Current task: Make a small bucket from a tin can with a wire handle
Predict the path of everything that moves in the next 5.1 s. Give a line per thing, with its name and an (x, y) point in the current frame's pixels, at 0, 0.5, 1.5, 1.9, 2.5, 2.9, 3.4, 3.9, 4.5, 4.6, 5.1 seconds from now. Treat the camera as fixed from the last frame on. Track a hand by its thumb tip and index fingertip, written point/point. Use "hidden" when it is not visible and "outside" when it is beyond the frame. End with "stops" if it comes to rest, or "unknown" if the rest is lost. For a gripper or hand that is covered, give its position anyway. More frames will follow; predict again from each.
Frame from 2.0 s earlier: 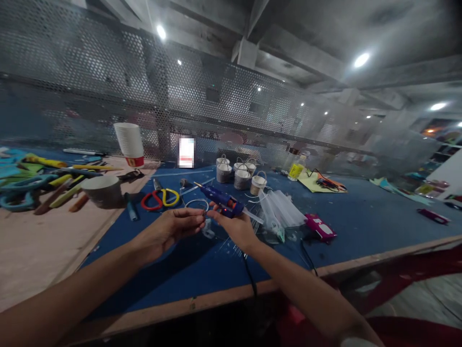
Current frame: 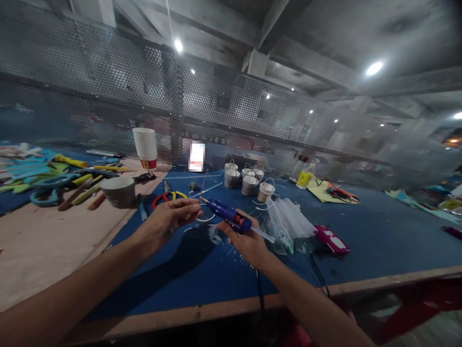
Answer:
blue hot glue gun: (228, 215) (227, 215) (227, 215) (227, 215) (229, 214) (229, 214) (231, 212) (246, 214) hidden hidden hidden
thin metal wire: (202, 195) (203, 193) (203, 193) (203, 193) (204, 193) (204, 193) (204, 193) (206, 196) (210, 203) stops
left hand: (199, 208)/(199, 203) (199, 207)/(198, 203) (201, 208)/(199, 204) (201, 207)/(199, 204) (202, 208)/(200, 205) (202, 209)/(200, 206) (201, 209)/(200, 205) (202, 210)/(201, 206) (207, 217)/(205, 213) stops
right hand: (219, 227)/(225, 229) (219, 226)/(228, 231) (220, 225)/(229, 228) (221, 224)/(229, 228) (223, 223)/(231, 228) (223, 222)/(231, 227) (225, 219)/(231, 223) (250, 223)/(252, 214) (212, 210)/(211, 209) (213, 210)/(212, 210) (215, 210)/(215, 212)

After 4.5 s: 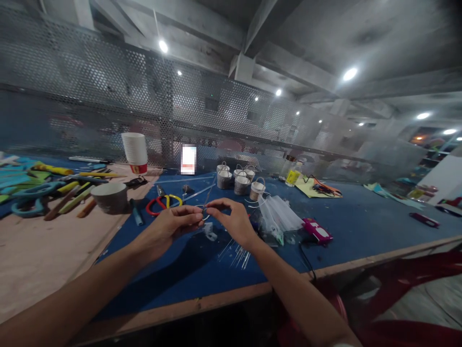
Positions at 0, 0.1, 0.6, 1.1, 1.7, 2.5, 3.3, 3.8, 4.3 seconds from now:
thin metal wire: (205, 202) (206, 202) (207, 204) (207, 208) (207, 213) (206, 215) (205, 211) stops
right hand: (207, 209)/(206, 208) (208, 208)/(207, 209) (210, 209)/(210, 211) (210, 209)/(211, 212) (210, 210)/(212, 213) (208, 212)/(209, 215) (217, 206)/(216, 206) (217, 207)/(217, 208) (215, 209)/(216, 211)

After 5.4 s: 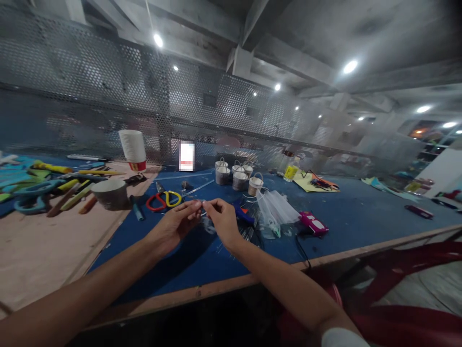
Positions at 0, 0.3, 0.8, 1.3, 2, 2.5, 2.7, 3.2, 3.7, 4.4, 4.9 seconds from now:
blue hot glue gun: (243, 213) (241, 209) (239, 204) (236, 192) (231, 193) stops
left hand: (199, 205)/(198, 204) (197, 203)/(196, 203) (202, 207)/(201, 209) (204, 208)/(199, 211) (208, 211)/(204, 212) (205, 209)/(203, 208) (202, 207)/(200, 206) (204, 212)/(204, 209) stops
right hand: (204, 202)/(203, 210) (221, 201)/(223, 202) (240, 212)/(243, 208) (233, 202)/(235, 203) (230, 201)/(231, 211) stops

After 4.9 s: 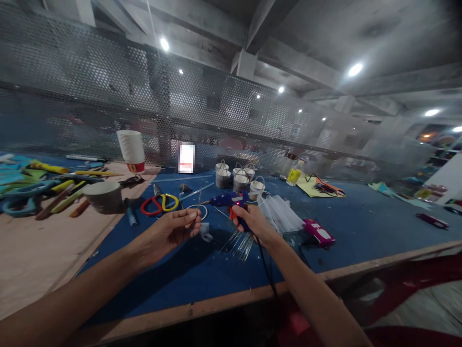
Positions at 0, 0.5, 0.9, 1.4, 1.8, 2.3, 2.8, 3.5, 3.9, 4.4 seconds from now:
blue hot glue gun: (231, 200) (230, 202) (230, 201) (232, 199) (239, 194) (221, 200) stops
thin metal wire: (199, 205) (198, 205) (198, 205) (199, 205) (198, 205) (199, 218) (197, 221) stops
left hand: (198, 219)/(200, 216) (198, 217)/(198, 217) (199, 218)/(200, 215) (198, 218)/(201, 214) (200, 216)/(200, 216) (200, 214)/(199, 212) (196, 208)/(197, 203) (191, 205)/(191, 206) (195, 208)/(193, 209) (194, 212)/(195, 211)
right hand: (233, 206)/(231, 216) (232, 206)/(232, 218) (232, 206)/(232, 218) (234, 205)/(233, 217) (236, 202)/(234, 207) (203, 213)/(207, 216) (203, 215)/(208, 216) (201, 218)/(205, 219) stops

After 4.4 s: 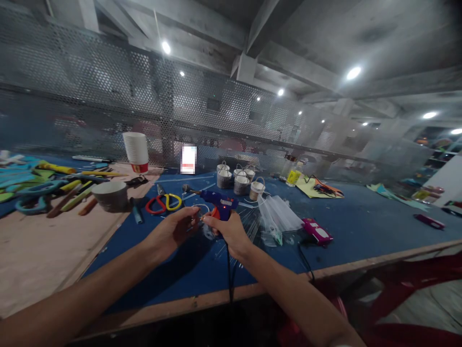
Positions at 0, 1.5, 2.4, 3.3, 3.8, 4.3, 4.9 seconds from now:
blue hot glue gun: (222, 201) (237, 194) stops
thin metal wire: (201, 220) (212, 212) (213, 213) (212, 211) (211, 207) (208, 206) (210, 210)
left hand: (197, 211)/(199, 210) (208, 223)/(206, 221) (211, 219)/(207, 224) (207, 215)/(205, 215) (201, 213)/(203, 209) (196, 207)/(197, 202) (200, 213)/(201, 208)
right hand: (204, 217)/(207, 217) (223, 200)/(224, 207) (220, 202)/(223, 209) (220, 202)/(223, 207) (222, 201)/(223, 204) (220, 203)/(222, 204) (219, 203)/(221, 205)

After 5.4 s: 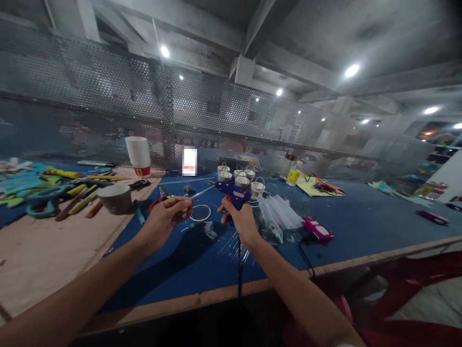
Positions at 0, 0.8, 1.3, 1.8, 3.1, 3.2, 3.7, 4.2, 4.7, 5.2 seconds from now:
blue hot glue gun: (235, 193) (224, 198) (226, 199) (224, 199) (229, 195) (228, 195) (225, 198) (223, 199) stops
thin metal wire: (200, 193) (206, 209) (206, 209) (204, 214) (209, 218) (208, 216) (207, 213) (204, 207) stops
left hand: (192, 202)/(190, 203) (203, 209)/(199, 212) (204, 213)/(201, 215) (202, 218)/(197, 220) (209, 218)/(204, 222) (208, 217)/(203, 221) (204, 214)/(200, 218) (197, 207)/(199, 207) (199, 212)/(197, 210) (198, 211)/(201, 205)
right hand: (224, 198)/(223, 203) (211, 207)/(214, 207) (214, 205)/(217, 208) (213, 209)/(217, 212) (216, 202)/(218, 208) (216, 203)/(218, 209) (213, 206)/(216, 212) (213, 207)/(217, 213) stops

